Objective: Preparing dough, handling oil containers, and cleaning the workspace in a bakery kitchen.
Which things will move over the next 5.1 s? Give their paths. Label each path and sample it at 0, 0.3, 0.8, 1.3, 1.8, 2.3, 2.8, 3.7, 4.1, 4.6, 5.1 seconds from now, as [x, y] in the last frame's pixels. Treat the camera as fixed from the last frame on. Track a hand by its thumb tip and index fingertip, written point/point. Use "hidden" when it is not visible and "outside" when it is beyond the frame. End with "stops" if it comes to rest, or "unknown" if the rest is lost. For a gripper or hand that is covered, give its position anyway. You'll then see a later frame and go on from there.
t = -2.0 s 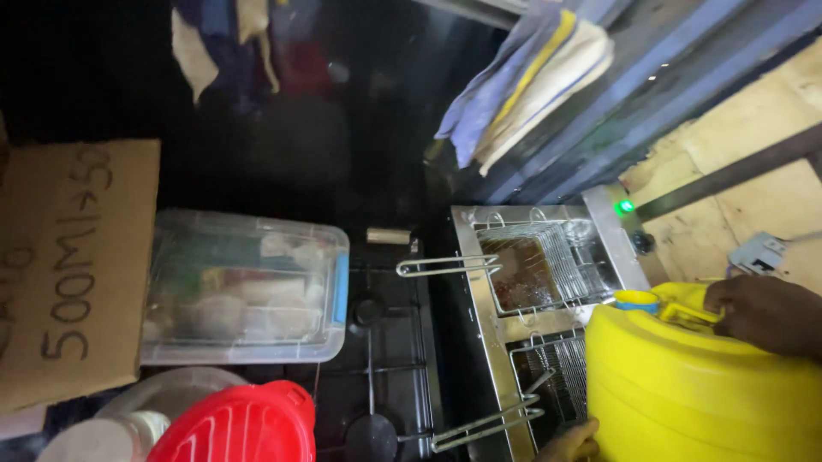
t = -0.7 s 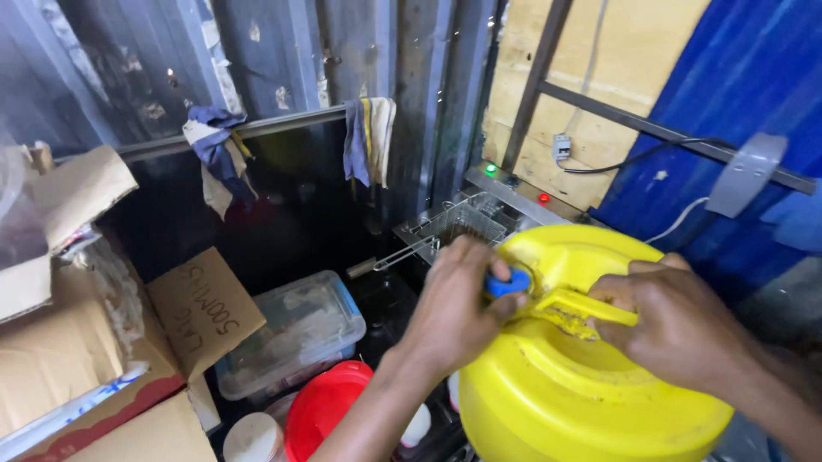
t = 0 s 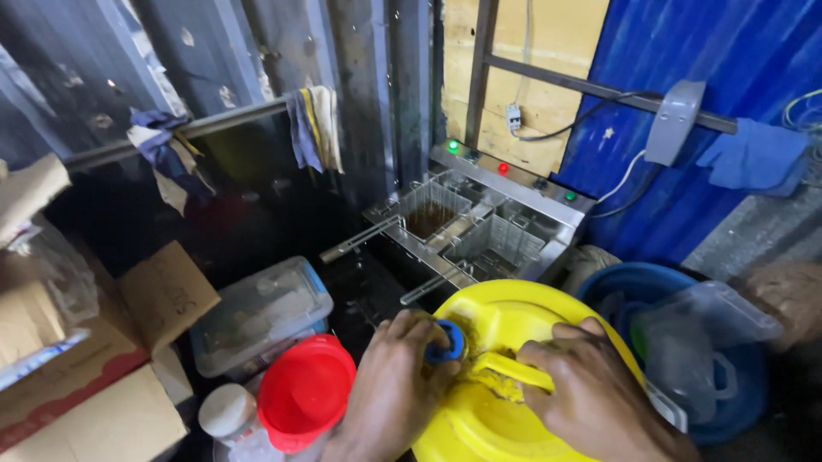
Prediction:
yellow oil jerrycan: [527, 372] [546, 404] [566, 436] [567, 448] [565, 450] [568, 449] [577, 451] outside outside outside outside
blue screw cap: [444, 341] [466, 376] [487, 409] [490, 428] [485, 428] [491, 419] [498, 417] [501, 438] [498, 437] [502, 450] outside
left hand: [456, 371]/[445, 345] [482, 405]/[482, 353] [515, 449]/[492, 380] outside/[505, 397] [509, 460]/[496, 406] [480, 457]/[470, 380] [497, 439]/[478, 380] [504, 428]/[496, 422] [510, 442]/[491, 422] outside/[499, 416] outside/[508, 440]
right hand: [522, 393]/[520, 367] [548, 423]/[543, 395] outside/[565, 437] outside/[569, 453] outside/[565, 454] outside/[578, 456] outside/[581, 448] outside outside outside outside

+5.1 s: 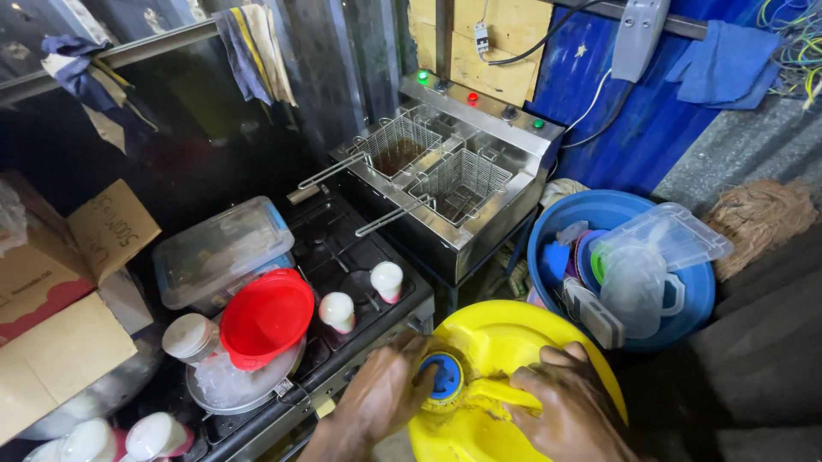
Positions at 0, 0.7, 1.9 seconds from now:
yellow oil jerrycan: [503, 385] [504, 385] [518, 403]
blue screw cap: [439, 375] [442, 362] [458, 389]
left hand: [434, 367]/[433, 350] [451, 364]/[435, 344] [449, 395]/[452, 376]
right hand: [505, 407]/[516, 390] [501, 403]/[511, 383] [514, 421]/[529, 410]

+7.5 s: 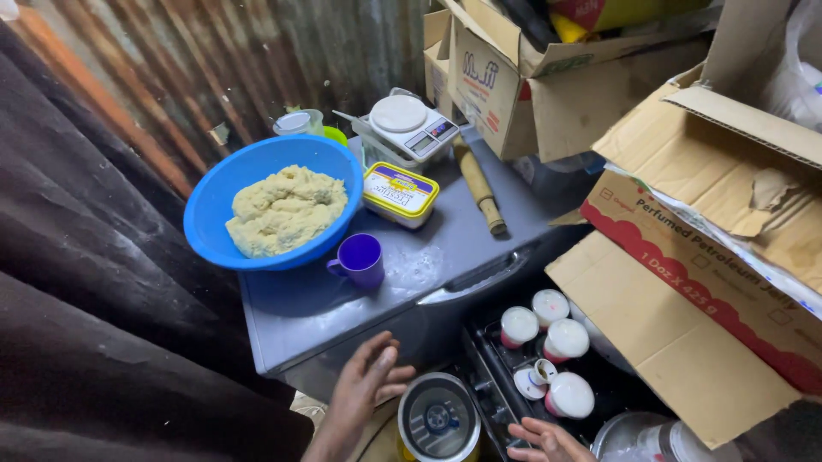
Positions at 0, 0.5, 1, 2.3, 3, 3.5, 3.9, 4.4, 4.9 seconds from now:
purple plastic mug: [361, 261] [361, 261] [396, 262] outside outside outside outside outside outside
left hand: [391, 350]/[391, 333] [345, 290]/[328, 267] [379, 285]/[373, 287] outside/[536, 454] outside outside outside outside outside
right hand: [550, 439]/[526, 420] [531, 429]/[522, 428] [476, 405]/[481, 398] outside outside outside outside outside outside

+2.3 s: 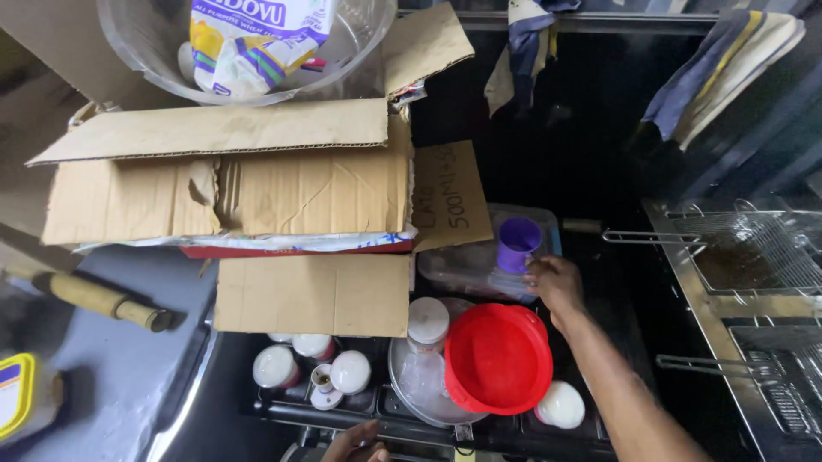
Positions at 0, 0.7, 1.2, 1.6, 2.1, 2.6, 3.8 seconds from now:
purple plastic mug: [518, 244] [507, 240] [507, 240] [507, 240] [507, 240] [509, 228] hidden
red plastic bowl: [497, 359] [497, 359] [497, 359] [488, 355] [528, 338] [569, 314] [529, 229]
left hand: [384, 457]/[375, 429] [389, 455]/[383, 427] outside/[392, 435] [426, 446]/[420, 420] [499, 326]/[488, 281] [516, 276]/[515, 254] [501, 294]/[485, 261]
right hand: [530, 264]/[527, 264] [522, 359]/[518, 347] [512, 399]/[506, 416] [508, 395]/[505, 389] [548, 382]/[545, 373] [583, 357]/[584, 349] [551, 259]/[549, 254]

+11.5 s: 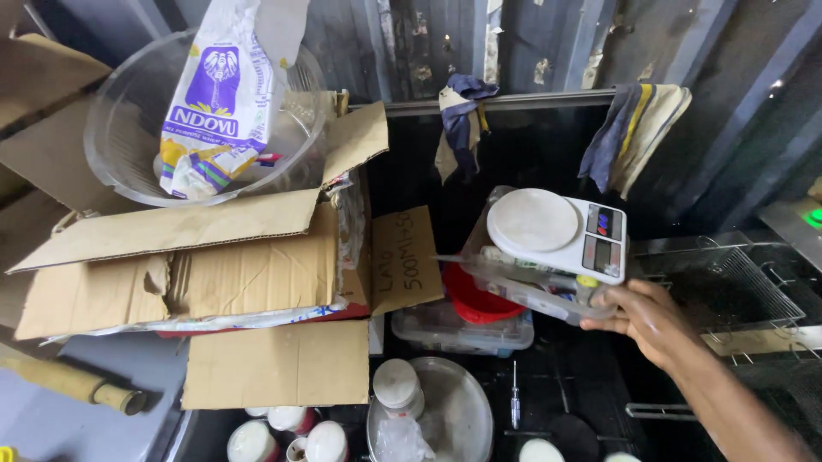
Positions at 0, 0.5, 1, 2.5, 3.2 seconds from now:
clear plastic tub with white kitchen scale: [546, 250] [501, 241] [504, 238] [473, 235] [533, 243]
right hand: [598, 299]/[594, 297] [554, 266]/[559, 266] [560, 265]/[561, 272] [527, 258]/[528, 265] [595, 278]/[589, 288]

